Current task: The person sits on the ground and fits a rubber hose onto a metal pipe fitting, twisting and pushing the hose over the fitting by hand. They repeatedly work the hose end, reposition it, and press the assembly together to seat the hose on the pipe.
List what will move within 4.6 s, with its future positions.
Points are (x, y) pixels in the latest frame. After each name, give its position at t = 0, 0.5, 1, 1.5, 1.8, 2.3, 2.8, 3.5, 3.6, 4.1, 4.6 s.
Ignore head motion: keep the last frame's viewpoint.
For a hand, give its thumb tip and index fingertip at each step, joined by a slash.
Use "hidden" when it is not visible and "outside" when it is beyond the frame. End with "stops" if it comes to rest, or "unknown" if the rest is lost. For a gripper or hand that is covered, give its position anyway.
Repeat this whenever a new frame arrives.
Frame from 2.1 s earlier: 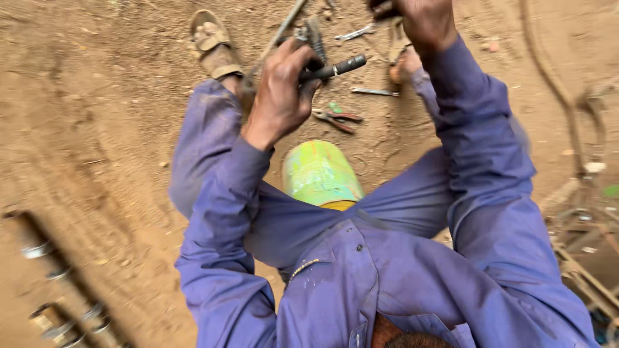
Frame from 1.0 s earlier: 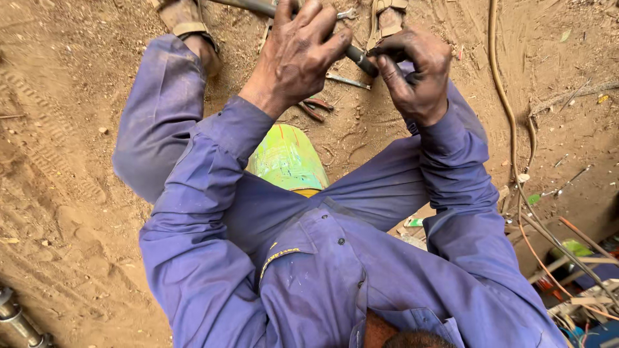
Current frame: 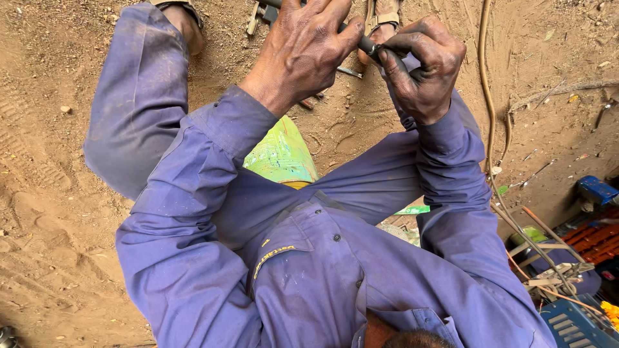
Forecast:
dark grey rubber hose-like cable: (366, 44) (362, 47) (267, 9) (268, 14) (334, 3) (339, 28) (333, 29) (348, 41) (347, 43) (344, 39) (342, 37)
small metal cutting blade: (385, 50) (381, 55) (384, 58) (386, 65) (398, 62) hidden hidden hidden hidden hidden (371, 41)
left hand: (334, 42)/(348, 27) (336, 45)/(341, 31) (346, 41)/(342, 34) (344, 38)/(346, 29) (325, 6)/outside (349, 34)/(341, 23) (340, 35)/(329, 33) (362, 50)/(346, 47) (360, 51)/(346, 49) (346, 44)/(337, 53) (343, 40)/(339, 43)
right hand: (379, 50)/(385, 42) (380, 56)/(383, 51) (383, 57)/(388, 56) (375, 69)/(382, 66) (376, 62)/(381, 59) (399, 26)/(399, 15) (381, 28)/(371, 22) (371, 37)/(358, 40) (373, 35)/(358, 40) (372, 36)/(358, 44) (357, 44)/(354, 33)

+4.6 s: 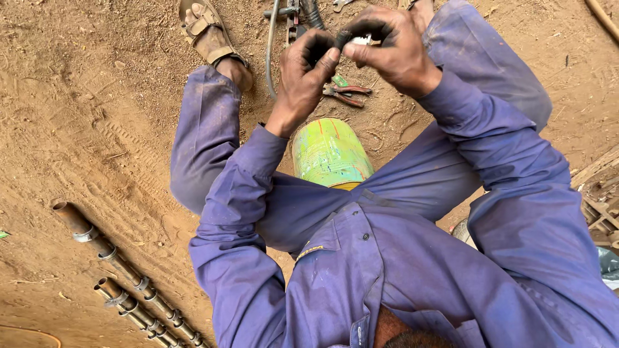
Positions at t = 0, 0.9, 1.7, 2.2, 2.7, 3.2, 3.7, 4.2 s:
dark grey rubber hose-like cable: (334, 46) (334, 87) (339, 86) (337, 86) (335, 74) (331, 65) (268, 87) (267, 78)
small metal cutting blade: (362, 41) (357, 60) (358, 59) (359, 55) (369, 53) (380, 51) (392, 49) (388, 56)
left hand: (335, 49)/(336, 52) (333, 53)/(329, 69) (330, 55)/(337, 59) (327, 51)/(332, 58) (344, 67)/(345, 77) (342, 63)/(344, 55) (334, 57)/(331, 46) (330, 58)/(339, 44)
right hand: (347, 49)/(345, 39) (342, 73)/(343, 57) (347, 73)/(346, 58) (344, 65)/(341, 54) (362, 35)/(360, 32) unknown

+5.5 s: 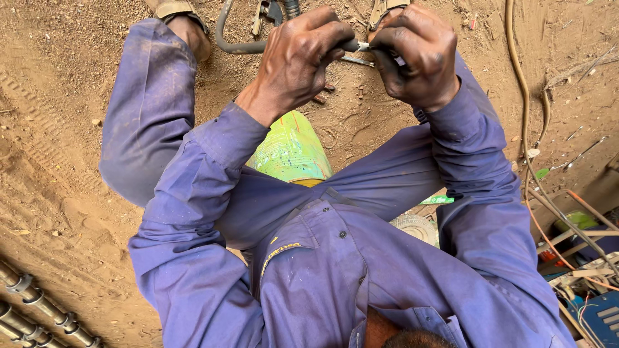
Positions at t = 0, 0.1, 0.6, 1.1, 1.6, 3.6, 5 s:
dark grey rubber hose-like cable: (257, 46) (258, 43) (256, 41) (254, 44) (307, 25) (320, 70) (265, 71)
left hand: (344, 49)/(349, 37) (344, 49)/(349, 39) (339, 49)/(346, 36) (334, 48)/(344, 33) (330, 23)/(324, 11) (329, 38)/(330, 43) (340, 32)/(340, 26)
right hand: (377, 46)/(379, 42) (379, 46)/(381, 43) (377, 50)/(381, 47) (375, 51)/(381, 47) (390, 25)/(395, 23) outside/(403, 3) (359, 36)/(370, 30)

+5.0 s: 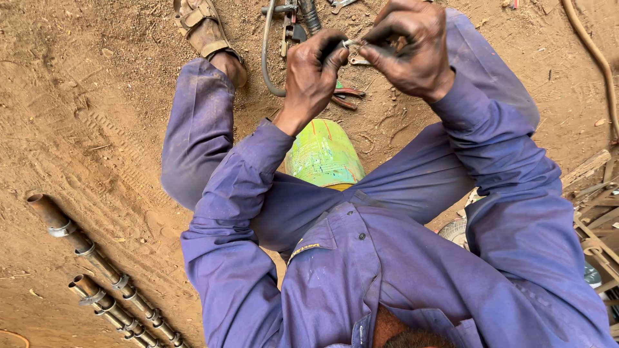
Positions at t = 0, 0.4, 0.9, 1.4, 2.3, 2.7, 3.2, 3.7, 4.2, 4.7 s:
dark grey rubber hose-like cable: (282, 93) (282, 92) (281, 93) (283, 95) (280, 94) (279, 95) (334, 75) (328, 62) (326, 79) (353, 43)
small metal cutting blade: hidden (389, 31) (391, 36) (385, 43) (385, 39) (386, 40) (368, 52) hidden hidden hidden
left hand: (346, 47)/(347, 41) (352, 48)/(353, 39) (352, 49)/(349, 44) (350, 49)/(345, 53) (355, 48)/(345, 51) (352, 48)/(347, 44) (344, 39)/(337, 46) (340, 43)/(338, 37) (330, 35)/(325, 42) (346, 58)/(339, 57)
right hand: (362, 49)/(373, 41) (367, 39)/(375, 24) (362, 47)/(372, 38) (367, 55)/(370, 46) (362, 50)/(367, 49) (359, 47)/(368, 52) (346, 67)/(358, 57) (320, 80)/(327, 70) (332, 83)/(340, 72) (348, 55)/(362, 51)

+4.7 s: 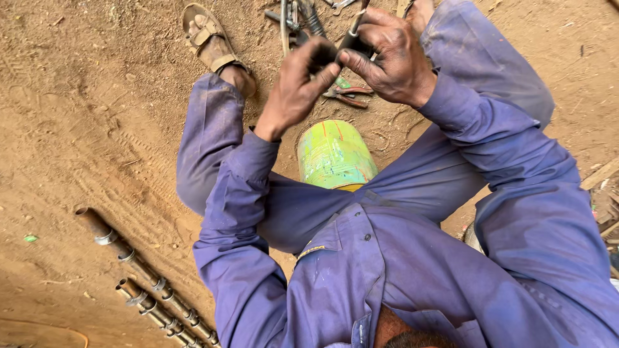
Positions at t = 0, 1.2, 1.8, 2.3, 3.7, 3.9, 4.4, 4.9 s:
dark grey rubber hose-like cable: (343, 46) (280, 88) (278, 91) (278, 90) (341, 51) (342, 51) (342, 52) (275, 83)
small metal cutting blade: hidden (363, 23) (369, 30) (363, 20) hidden hidden hidden (386, 27)
left hand: (338, 62)/(332, 61) (344, 51)/(334, 34) (341, 42)/(330, 24) (339, 42)/(331, 25) (341, 60)/(353, 46) (343, 59)/(349, 42) (344, 62)/(346, 46) (342, 51)/(336, 41)
right hand: (339, 59)/(355, 53) (363, 28)/(373, 26) (376, 37)/(381, 35) (367, 26)/(376, 20) (372, 20)/(383, 10) (378, 31)/(374, 25) (379, 36)/(373, 40) (373, 35)/(367, 40)

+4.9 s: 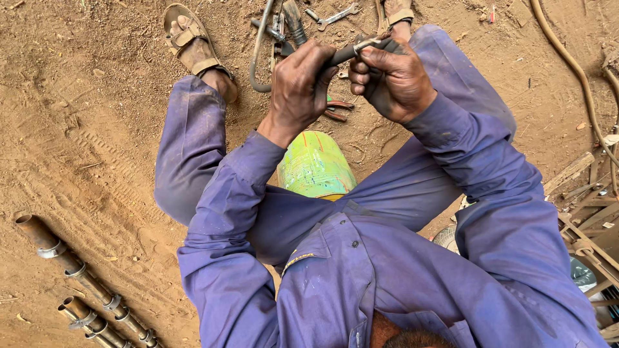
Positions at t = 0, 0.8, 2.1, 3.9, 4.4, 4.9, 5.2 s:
dark grey rubber hose-like cable: (269, 88) (260, 86) (269, 89) hidden (280, 25) (246, 88) (262, 93)
small metal cutting blade: (379, 44) (370, 42) (357, 42) hidden hidden hidden hidden
left hand: (337, 63)/(332, 53) (323, 54)/(319, 40) (331, 65)/(329, 46) unknown
right hand: (367, 51)/(361, 55) (384, 39)/(382, 51) (357, 47)/(367, 47) unknown

